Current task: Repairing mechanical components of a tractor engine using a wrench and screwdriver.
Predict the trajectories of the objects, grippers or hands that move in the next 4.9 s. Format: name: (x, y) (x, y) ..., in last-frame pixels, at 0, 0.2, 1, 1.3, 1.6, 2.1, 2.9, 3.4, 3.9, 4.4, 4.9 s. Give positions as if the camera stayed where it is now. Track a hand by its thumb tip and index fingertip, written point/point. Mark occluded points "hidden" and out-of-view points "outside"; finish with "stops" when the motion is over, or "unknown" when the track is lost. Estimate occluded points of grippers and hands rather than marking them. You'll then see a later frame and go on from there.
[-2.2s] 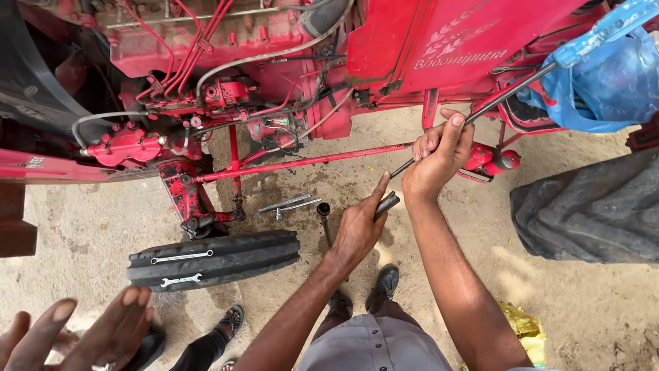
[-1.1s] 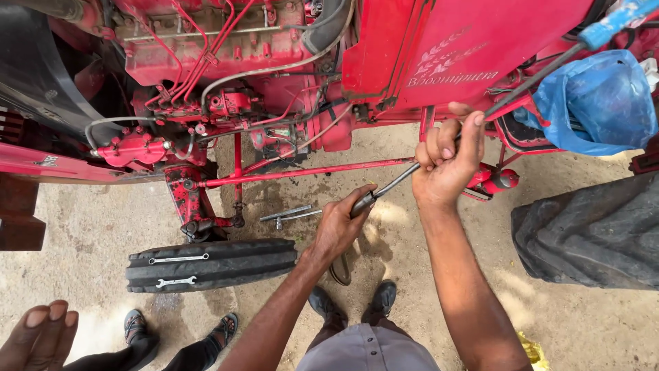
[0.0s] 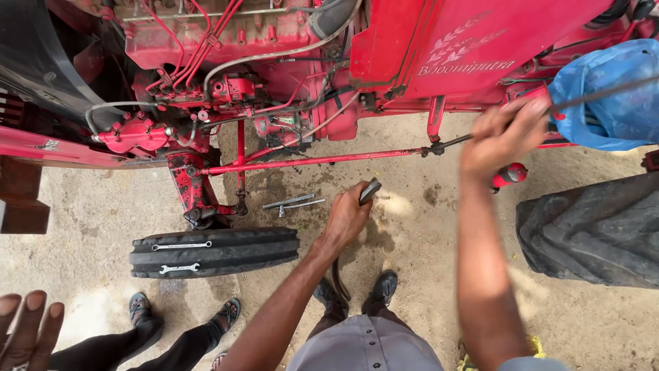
long blue-handled screwdriver: (587, 98) (582, 98) (503, 63) outside outside outside (421, 60) (532, 85) (491, 107) (471, 120) (446, 104)
bent metal pipe: (367, 193) (362, 197) (359, 181) (345, 180) (344, 187) (336, 173) (375, 172) (359, 201) (355, 202) (374, 195) (371, 189)
purple cloth rag: hidden hidden hidden outside outside (392, 2) (392, 189) (367, 220) (365, 216) (379, 216) (372, 215)
left hand: (372, 197)/(374, 190) (367, 202)/(367, 193) (375, 186)/(369, 163) (363, 185)/(355, 161) (355, 187)/(349, 167) (353, 173)/(339, 141) (395, 178)/(384, 178) (373, 208)/(365, 216) (373, 207)/(365, 214) (385, 202)/(374, 209) (385, 198)/(375, 206)
right hand: (540, 112)/(504, 119) (546, 112)/(506, 118) (471, 98)/(441, 109) outside outside (411, 37)/(413, 32) (421, 84)/(387, 95) (574, 69)/(525, 62) (496, 114)/(463, 108) (476, 139)/(441, 146) (440, 106)/(416, 115)

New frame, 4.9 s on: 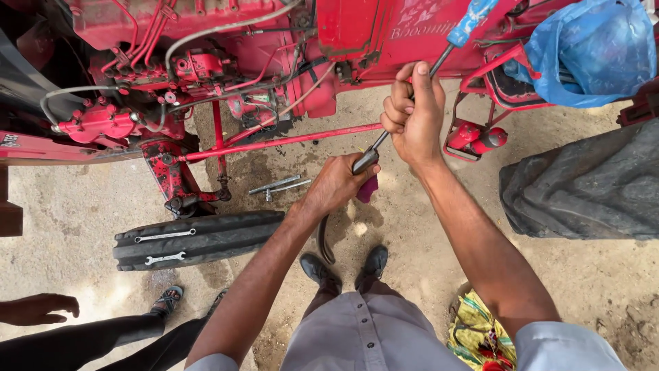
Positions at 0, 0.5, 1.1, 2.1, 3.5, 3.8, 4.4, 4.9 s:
long blue-handled screwdriver: (438, 64) (477, 21) (548, 40) (531, 70) (425, 45) (450, 61) (464, 123) (530, 103)
bent metal pipe: (364, 163) (365, 174) (343, 172) (344, 169) (359, 156) (343, 162) (342, 160) (335, 153)
purple cloth rag: (367, 189) (370, 193) (347, 165) (329, 155) (358, 155) (353, 168) (335, 147) (312, 142)
left hand: (379, 171)/(369, 180) (378, 177)/(369, 185) (358, 179)/(353, 179) (357, 170)/(353, 159) (371, 166)/(366, 160) (351, 169)/(348, 160) (358, 162)/(353, 149) (341, 154)/(337, 142)
right hand: (431, 67)/(407, 79) (478, 11)/(448, 33) (565, 22)/(532, 29) (553, 56)/(521, 61) (423, 29)/(407, 47) (461, 9)/(469, 27) (469, 107)/(455, 107) (559, 83)/(535, 81)

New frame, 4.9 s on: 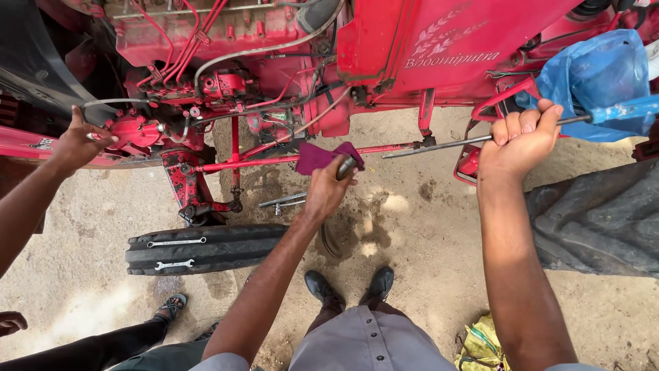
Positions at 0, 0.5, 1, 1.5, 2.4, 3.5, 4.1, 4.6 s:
long blue-handled screwdriver: (535, 127) (491, 90) (504, 111) (544, 112) (480, 135) (527, 127) (593, 110) (549, 107)
bent metal pipe: (345, 168) (366, 180) (364, 178) (360, 184) (389, 182) (380, 177) (366, 189) (367, 186)
purple cloth rag: (323, 157) (335, 171) (344, 172) (350, 174) (367, 172) (350, 157) (338, 180) (346, 175)
left hand: (350, 169)/(347, 158) (367, 182)/(368, 177) (368, 182)/(370, 171) (370, 186)/(363, 174) (389, 185)/(389, 177) (385, 179)/(385, 160) (365, 192)/(367, 181) (372, 190)/(375, 178)
right hand: (563, 108)/(540, 106) (492, 81)/(471, 86) (516, 101)/(481, 126) (595, 91)/(551, 105) (469, 118)/(448, 142) (531, 110)/(497, 130) (656, 84)/(593, 115) (558, 86)/(519, 118)

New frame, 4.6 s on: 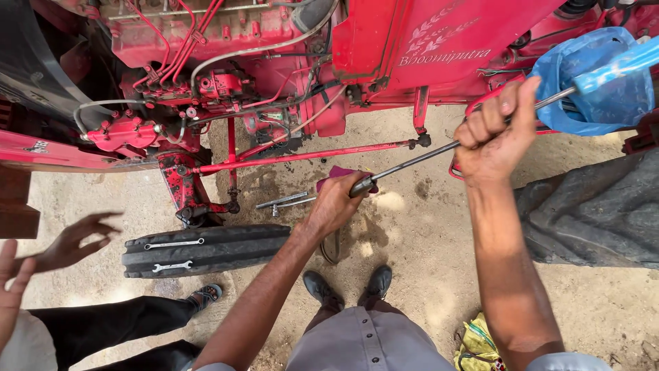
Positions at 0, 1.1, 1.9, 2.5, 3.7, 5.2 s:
long blue-handled screwdriver: (535, 106) (451, 136) (445, 133) (514, 96) (519, 107) (473, 91)
bent metal pipe: (360, 187) (374, 184) (379, 187) (349, 186) (359, 189) (358, 203)
purple cloth rag: (340, 175) (343, 176) (349, 177) (328, 175) (332, 172) (376, 194)
left hand: (365, 190)/(369, 178) (373, 190)/(374, 187) (381, 192)/(379, 189) (350, 191)/(353, 189) (363, 192)/(367, 180) (371, 214)/(373, 207)
right hand: (543, 86)/(507, 117) (441, 119)/(426, 142) (445, 106)/(434, 125) (519, 47)/(511, 72) (536, 59)/(521, 80) (479, 57)/(467, 83)

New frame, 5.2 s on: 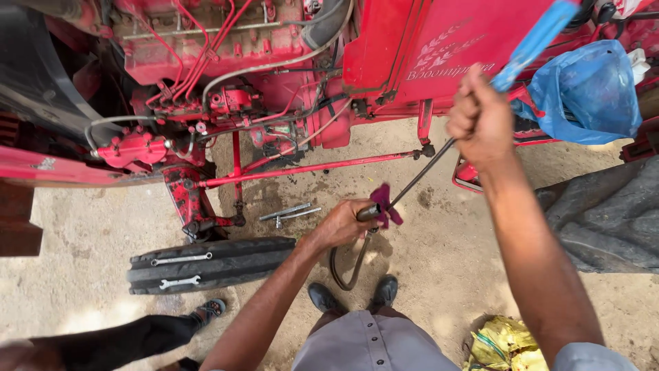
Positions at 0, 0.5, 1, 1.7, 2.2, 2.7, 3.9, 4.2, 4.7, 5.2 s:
long blue-handled screwdriver: (479, 108) outside outside hidden hidden outside stops
bent metal pipe: (366, 214) (354, 200) (345, 173) (332, 185) (297, 226) (271, 223) (317, 225) (320, 244) (301, 247) (282, 240)
purple cloth rag: (383, 205) (363, 207) (363, 176) (337, 139) (308, 158) (327, 157) (327, 161) (343, 162) (351, 167) (307, 185)
left hand: (379, 226)/(380, 218) (367, 208)/(362, 204) (357, 171)/(356, 167) (337, 127)/(334, 139) (298, 144)/(295, 155) (283, 151)/(279, 168) (325, 162)/(328, 167) (337, 172)/(339, 168) (332, 189)/(334, 169) (277, 226)/(293, 199)
right hand: (480, 69)/(470, 95) outside outside outside (323, 166)/(316, 150) (366, 144)/(364, 152) (324, 158)/(317, 150) (342, 161)/(333, 154) (351, 143)/(339, 148) (313, 173)/(302, 162)

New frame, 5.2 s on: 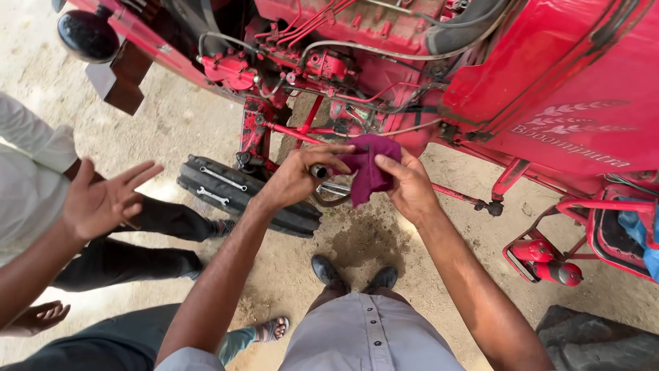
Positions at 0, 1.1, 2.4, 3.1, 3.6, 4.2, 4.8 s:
long blue-handled screwdriver: outside outside (479, 173) (484, 197) (435, 202) (476, 196) (503, 191)
bent metal pipe: (319, 198) (325, 213) (338, 208) (324, 215) (322, 211) stops
purple cloth rag: (369, 165) (375, 172) (364, 155) (354, 153) (356, 146) (358, 136) (370, 130)
left hand: (322, 184)/(350, 169) (357, 180)/(364, 175) (353, 163)/(362, 155) (344, 168)/(355, 158) (348, 165)/(362, 150) (350, 166)/(369, 141) (359, 160)/(377, 145)
right hand: (380, 157)/(375, 142) (387, 144)/(385, 141) (453, 170)/(441, 151) (463, 201)/(445, 181) (436, 201)/(421, 197) (468, 203)/(455, 185) (477, 196)/(460, 176)

